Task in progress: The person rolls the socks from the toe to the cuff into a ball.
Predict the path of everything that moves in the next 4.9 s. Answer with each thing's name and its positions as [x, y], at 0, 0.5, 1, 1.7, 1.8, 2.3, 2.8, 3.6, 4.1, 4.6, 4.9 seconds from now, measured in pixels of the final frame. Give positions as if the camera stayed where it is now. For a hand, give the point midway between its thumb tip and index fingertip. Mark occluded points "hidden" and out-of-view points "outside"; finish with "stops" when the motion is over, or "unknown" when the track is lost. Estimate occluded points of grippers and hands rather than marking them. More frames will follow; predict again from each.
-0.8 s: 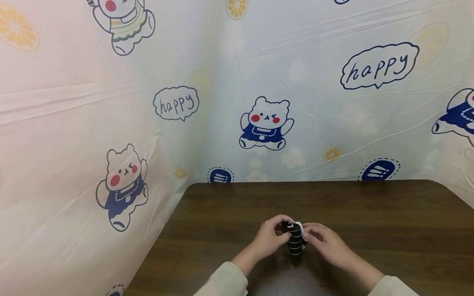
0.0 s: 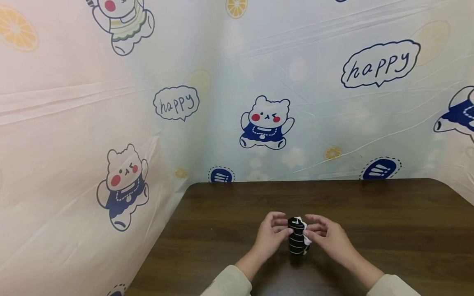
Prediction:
black-and-white rolled sock bundle: [298, 236] [296, 239] [302, 237] [301, 237] [301, 236] [301, 236] [301, 236] [304, 235] [310, 241] [311, 246] [312, 249]
left hand: [283, 225] [287, 229] [299, 233] [300, 234] [299, 234] [295, 233] [294, 234] [291, 230] [298, 239] [301, 245] [299, 250]

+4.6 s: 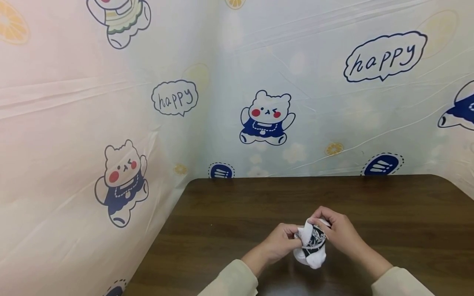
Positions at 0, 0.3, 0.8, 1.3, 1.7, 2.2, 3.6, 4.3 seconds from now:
left hand: [301, 242] [299, 247] [297, 231] [298, 230] [307, 233] [310, 239] [299, 233] [298, 228]
right hand: [305, 222] [304, 223] [308, 219] [310, 219] [308, 220] [306, 225] [299, 235] [308, 233]

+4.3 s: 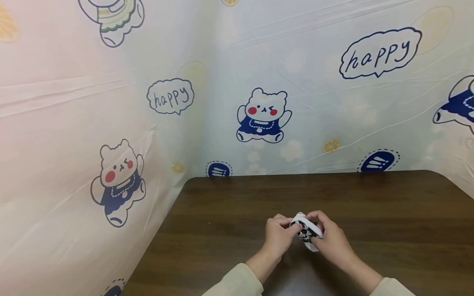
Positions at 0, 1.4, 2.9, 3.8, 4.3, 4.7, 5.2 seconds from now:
black-and-white rolled sock bundle: [307, 231] [304, 230] [298, 235] [299, 226] stops
left hand: [295, 225] [287, 220] [289, 216] [291, 225] [289, 223] stops
right hand: [304, 230] [308, 235] [297, 232] [300, 221] stops

